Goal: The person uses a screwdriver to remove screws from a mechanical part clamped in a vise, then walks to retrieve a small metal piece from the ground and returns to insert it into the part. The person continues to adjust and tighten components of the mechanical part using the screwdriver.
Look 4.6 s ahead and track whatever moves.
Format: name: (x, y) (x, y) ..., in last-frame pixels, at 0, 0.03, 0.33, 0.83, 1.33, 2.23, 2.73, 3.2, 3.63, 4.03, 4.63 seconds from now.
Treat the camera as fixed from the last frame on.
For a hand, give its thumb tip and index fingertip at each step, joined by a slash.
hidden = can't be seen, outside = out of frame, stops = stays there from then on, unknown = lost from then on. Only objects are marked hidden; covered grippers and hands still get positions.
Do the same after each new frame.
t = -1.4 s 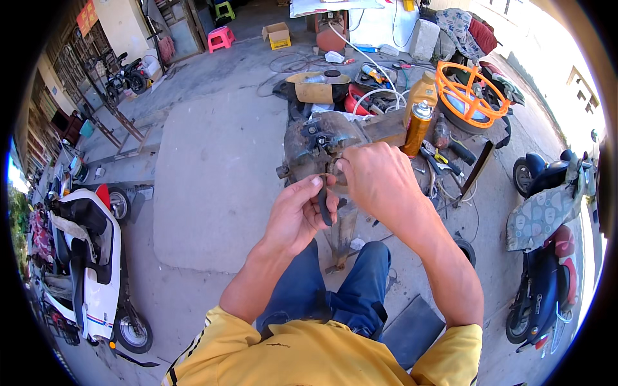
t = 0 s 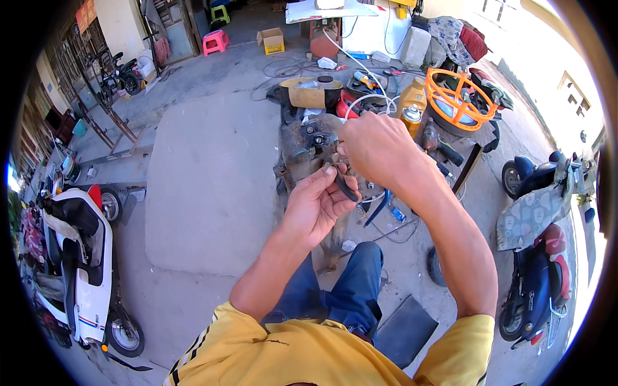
black-handled pliers: (338, 166) (341, 170) (347, 165) (342, 156) (342, 155) (329, 175) (323, 174) (340, 186) (349, 170) (344, 164) (343, 166)
left hand: (327, 167)/(345, 172) (329, 172)/(348, 177) (337, 162)/(355, 164) (334, 157)/(348, 157) (335, 152)/(349, 153) (317, 171)/(329, 179) (316, 169)/(330, 175) (328, 182)/(344, 186) (331, 181)/(342, 177) (327, 175)/(340, 172) (328, 176)/(346, 173)
right hand: (350, 151)/(359, 150) (353, 152)/(362, 151) (364, 147)/(371, 140) (355, 141)/(361, 135) (354, 140)/(354, 132) (346, 171)/(351, 161) (338, 164)/(343, 159) (358, 169)/(366, 167) (369, 166)/(372, 163) (360, 157)/(365, 153) (361, 147)/(369, 149)

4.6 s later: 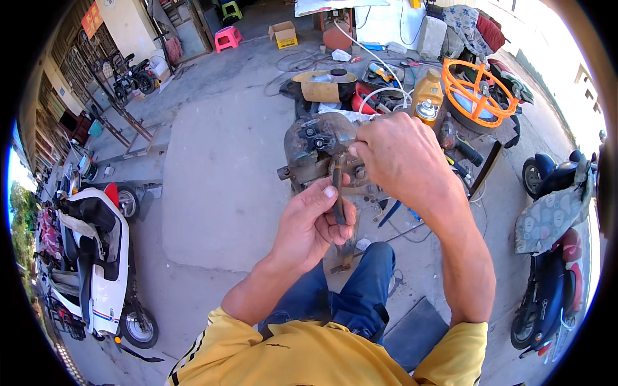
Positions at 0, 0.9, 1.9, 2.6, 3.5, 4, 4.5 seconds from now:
black-handled pliers: (338, 174) (329, 172) (391, 208) (382, 184) stops
black brake lever: (437, 164) (437, 164) (437, 164) (437, 164) (457, 163) (378, 186) (345, 186)
left hand: (326, 182)/(348, 178) (320, 174)/(343, 172) (314, 140)/(304, 137) (314, 141)/(303, 139) (309, 143)/(303, 139) (334, 194)/(325, 162) (318, 188)/(313, 169)
right hand: (363, 149)/(373, 151) (358, 138)/(361, 134) (402, 191)/(403, 192) (440, 172)/(446, 163) (463, 181)/(466, 178) (404, 180)/(404, 174) (392, 172)/(384, 167)

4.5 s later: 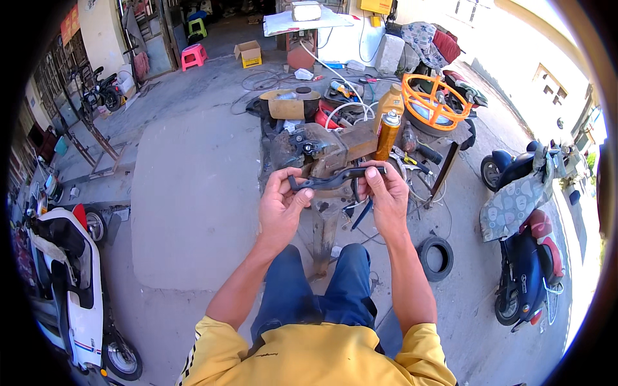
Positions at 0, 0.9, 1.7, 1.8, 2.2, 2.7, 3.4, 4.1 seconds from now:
black brake lever: (336, 179) (335, 148) (321, 171) (318, 169) (326, 175) (332, 153) (328, 152) (352, 159)
left hand: (308, 187)/(300, 171) (302, 156)/(295, 144) (302, 182)/(301, 172) (298, 182)/(297, 171) (286, 180)/(285, 170) (297, 179)/(293, 164) (316, 167)/(300, 146) (307, 172)/(292, 139)
right hand: (370, 168)/(362, 165) (365, 139)/(361, 141) (330, 190)/(316, 192) (330, 187)/(315, 189) (351, 181)/(346, 181) (361, 147)/(358, 146) (344, 146)/(339, 141) (360, 162)/(349, 170)

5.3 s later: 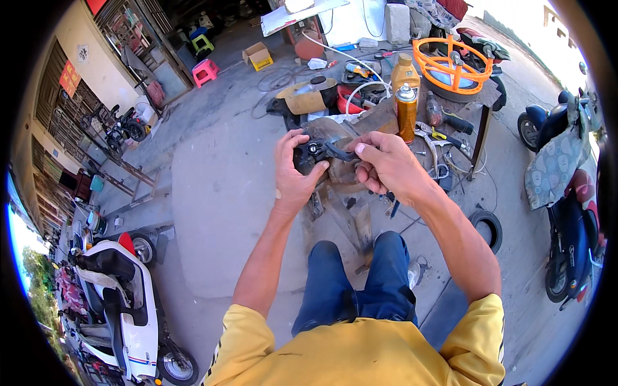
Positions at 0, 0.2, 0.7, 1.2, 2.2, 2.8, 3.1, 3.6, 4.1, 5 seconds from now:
black brake lever: (344, 154) (337, 156) (339, 150) (346, 168) (373, 165) (328, 144) (328, 142) (322, 138) (339, 132) (380, 234)
black brake master cylinder housing: (311, 153) (311, 153) (311, 153) (311, 153) (311, 153) (311, 153) (311, 153) (311, 153) (310, 144) (310, 234)
metal vise handle: hidden hidden hidden hidden (311, 214) (310, 205) (309, 200) (307, 217) (277, 162) (291, 206)
left hand: (323, 164)/(305, 138) (320, 163)/(305, 140) (325, 165)/(307, 142) (328, 167)/(309, 142) (311, 203)/(315, 206) (310, 194)/(314, 203) (312, 194)/(316, 200) (307, 219)/(310, 215) (254, 140)/(260, 135) (309, 239)/(319, 223)
right hand: (356, 149)/(349, 151) (354, 154)/(342, 152) (348, 146)/(345, 152) (343, 179)/(339, 163) (365, 176)/(374, 162) (311, 154)/(321, 138) (312, 153)/(323, 136) (309, 147)/(322, 130) (316, 136)/(320, 136) (367, 227)/(363, 228)

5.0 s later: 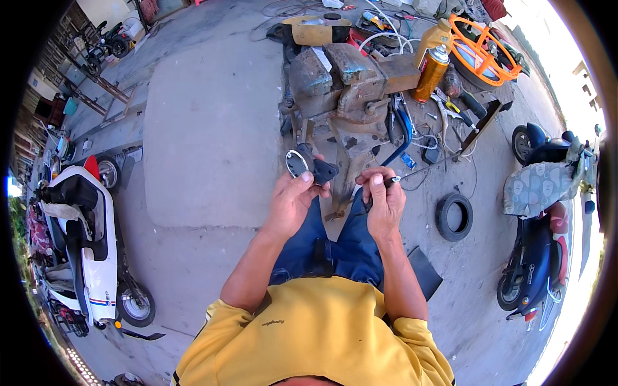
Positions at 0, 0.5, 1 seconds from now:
black brake lever: (384, 185) (403, 215) (373, 207)
left hand: (307, 172)/(319, 157) (326, 190)/(328, 167) (321, 183)/(325, 166)
right hand: (374, 174)/(365, 174) (421, 212)/(413, 211) (397, 233)/(386, 217)

